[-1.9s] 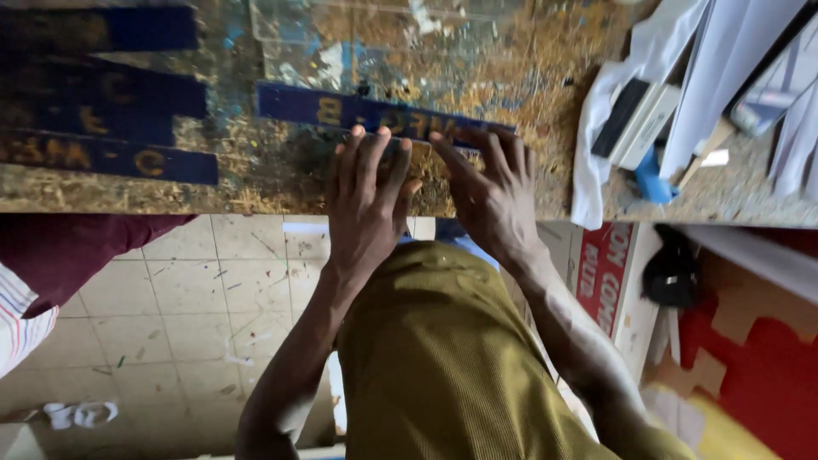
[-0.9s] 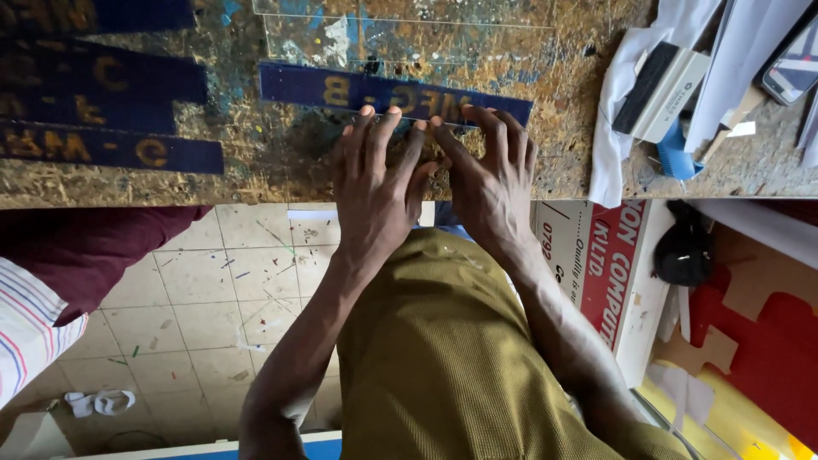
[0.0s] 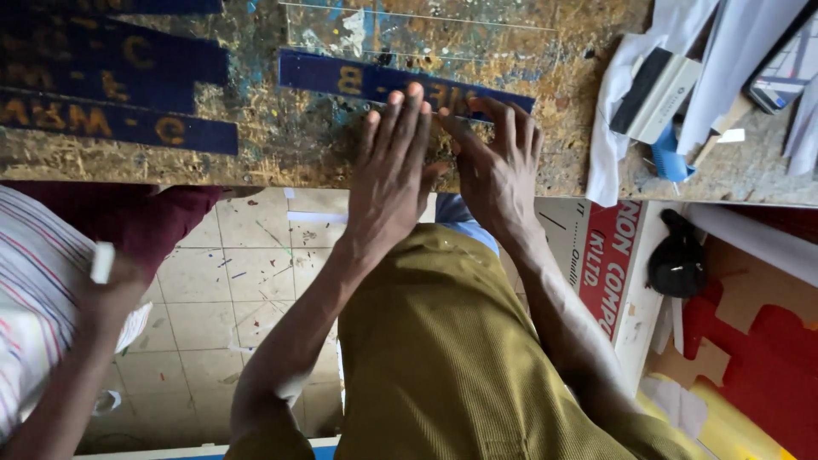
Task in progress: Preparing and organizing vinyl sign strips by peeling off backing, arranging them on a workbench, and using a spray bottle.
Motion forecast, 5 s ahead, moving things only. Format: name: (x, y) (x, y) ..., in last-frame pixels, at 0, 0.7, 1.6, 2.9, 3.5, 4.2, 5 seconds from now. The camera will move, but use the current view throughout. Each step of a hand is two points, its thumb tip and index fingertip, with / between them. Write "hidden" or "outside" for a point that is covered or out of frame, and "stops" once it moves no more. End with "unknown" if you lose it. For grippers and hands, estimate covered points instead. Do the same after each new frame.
blue MFG - B sign strip: (406, 89) (423, 103) (463, 144) (463, 144) (419, 113) (389, 116) (387, 116)
left hand: (449, 163)/(426, 105) (402, 141)/(350, 77) (550, 196)/(566, 177) (525, 170)/(536, 127) (459, 143)/(439, 97) (381, 134)/(331, 83) (282, 108)/(259, 96)
right hand: (461, 137)/(443, 111) (463, 157)/(455, 141) (524, 236)/(483, 174) (528, 142)/(518, 124) (493, 148)/(481, 123) (480, 144)/(476, 121) (361, 116)/(333, 91)

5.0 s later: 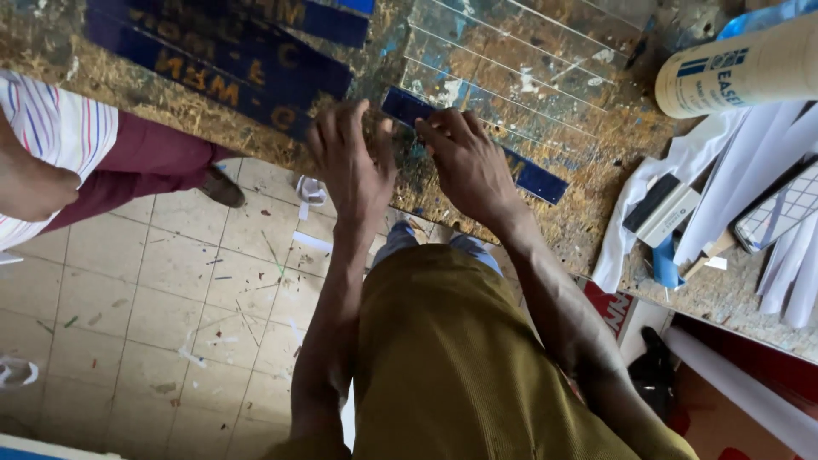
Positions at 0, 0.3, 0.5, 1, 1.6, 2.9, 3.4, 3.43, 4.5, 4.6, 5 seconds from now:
blue MFG - B sign strip: (474, 144) (473, 139) (473, 136) (477, 136) (481, 134) (464, 132) (463, 132) (464, 132) (465, 138) (468, 137) (475, 133)
left hand: (384, 120)/(368, 107) (380, 107)/(373, 110) (379, 107)/(375, 112) (380, 113)/(382, 114) (384, 112)/(389, 120) (392, 142)/(374, 111) (402, 132)/(385, 90) (402, 130)/(385, 88) (397, 146)/(418, 95) (397, 144)/(421, 98) (414, 109)/(416, 95)

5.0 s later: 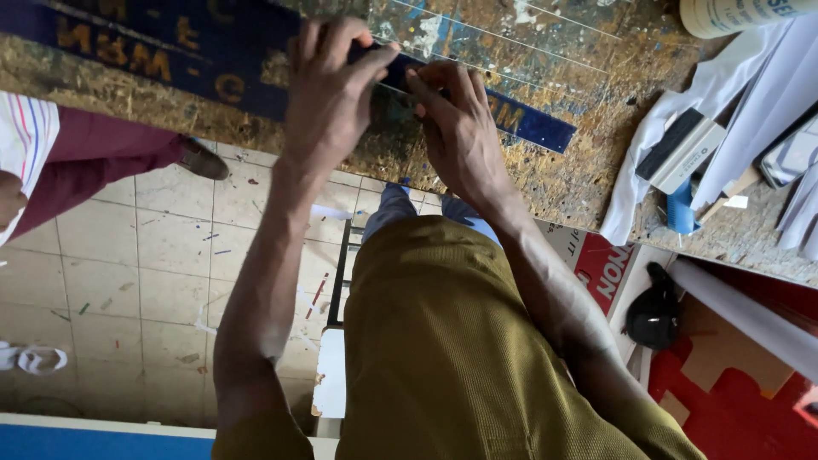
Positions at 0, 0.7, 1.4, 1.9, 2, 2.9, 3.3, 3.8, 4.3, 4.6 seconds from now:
blue MFG - B sign strip: (463, 97) (460, 94) (473, 96) (509, 122) (502, 120) (474, 124) (476, 121) (526, 132) (729, 204) (797, 263)
left hand: (388, 64)/(389, 47) (373, 68)/(387, 43) (387, 82)/(398, 49) (432, 142)/(407, 99) (421, 125)/(408, 95) (375, 117)/(376, 75) (376, 115)/(376, 74) (445, 113)/(432, 79) (693, 202)/(677, 172) (781, 254)/(772, 226)
right hand: (432, 106)/(407, 69) (392, 76)/(412, 57) (474, 144)/(475, 122) (591, 132)/(615, 110) (590, 136)/(624, 101) (537, 165)/(572, 142) (532, 162)/(590, 130) (604, 165)/(622, 158) (796, 246)/(793, 208) (795, 264)/(784, 222)

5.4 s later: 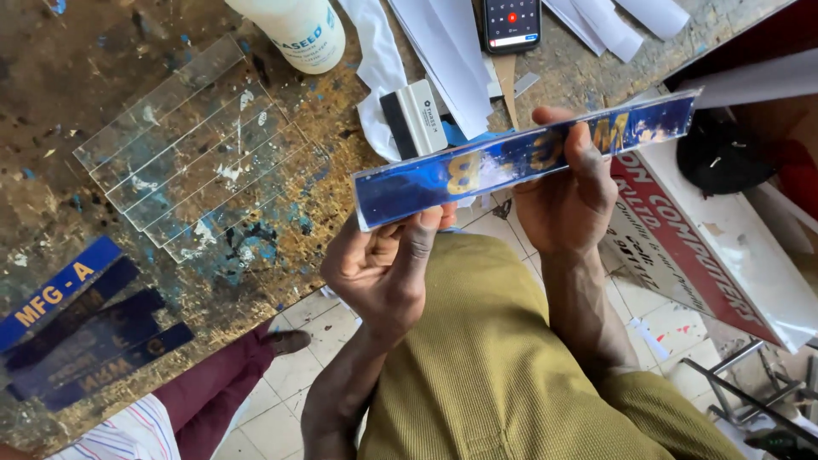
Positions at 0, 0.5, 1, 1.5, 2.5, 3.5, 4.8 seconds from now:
blue MFG - B sign strip: (527, 157) (530, 162) (524, 167) (517, 163) (476, 164) (449, 177) (351, 218)
left hand: (437, 211)/(425, 199) (444, 212)/(433, 200) (438, 222)/(425, 207) (423, 219)/(400, 200) (388, 184)/(367, 183) (382, 199)/(368, 192) (296, 233)/(305, 230)
right hand: (577, 139)/(553, 112) (576, 144)/(557, 125) (569, 145)/(546, 125) (558, 145)/(538, 124) (502, 152)/(474, 132) (485, 160)/(463, 143) (362, 202)/(352, 191)

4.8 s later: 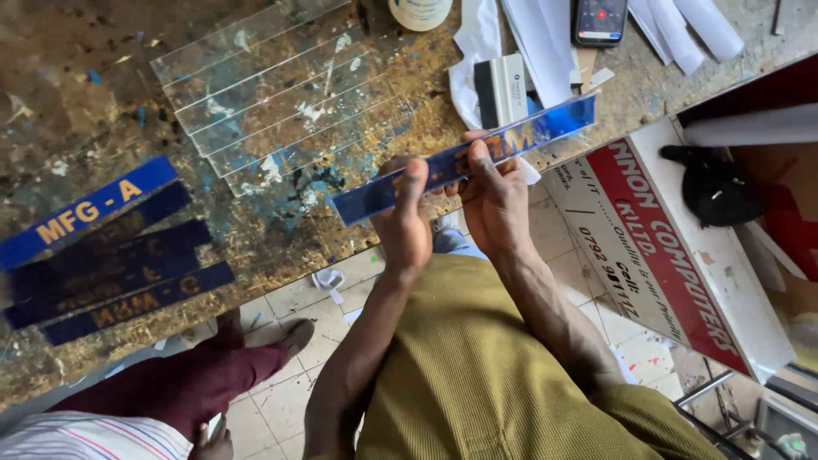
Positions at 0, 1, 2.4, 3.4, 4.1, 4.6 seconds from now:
blue MFG - B sign strip: (465, 160) (484, 166) (350, 199) (368, 240) (364, 226) (357, 233)
left hand: (415, 163)/(420, 164) (431, 202)/(445, 184) (315, 252)/(323, 225) (345, 296)/(346, 272) (344, 277)/(342, 253) (331, 282)/(330, 263)
right hand: (476, 147)/(461, 138) (554, 89)/(540, 82) (374, 122)/(381, 123) (365, 165)/(361, 162) (361, 236)/(356, 228) (357, 181)/(357, 175)

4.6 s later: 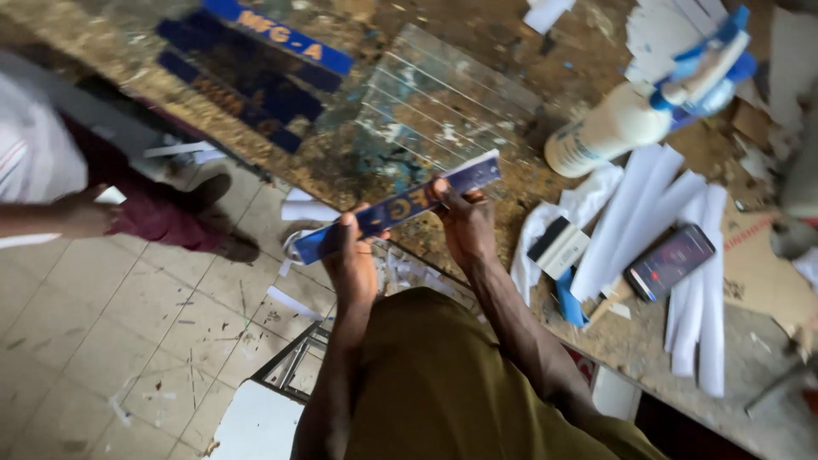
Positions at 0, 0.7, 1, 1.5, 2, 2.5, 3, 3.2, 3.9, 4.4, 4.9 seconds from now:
blue MFG - B sign strip: (397, 208) (405, 200) (399, 204) (403, 198) (388, 186) (397, 188) (398, 193) (405, 195) (430, 185) (461, 185) (458, 198)
left hand: (348, 215)/(360, 206) (353, 206)/(370, 197) (348, 210)/(366, 202) (353, 201)/(370, 194) (342, 180)/(359, 179) (357, 177)/(371, 177) (358, 184)/(371, 183) (364, 185)/(378, 184) (378, 161)/(389, 161) (421, 180)/(422, 166) (441, 205)/(422, 179)
right hand: (435, 182)/(439, 179) (427, 184)/(434, 187) (457, 171)/(462, 173) (422, 190)/(427, 190) (490, 175)/(479, 179) (479, 202)/(469, 207) (473, 203)/(472, 206) (479, 208)/(481, 210) (499, 214)/(503, 214) (463, 196)/(462, 199) (464, 209)/(462, 212)

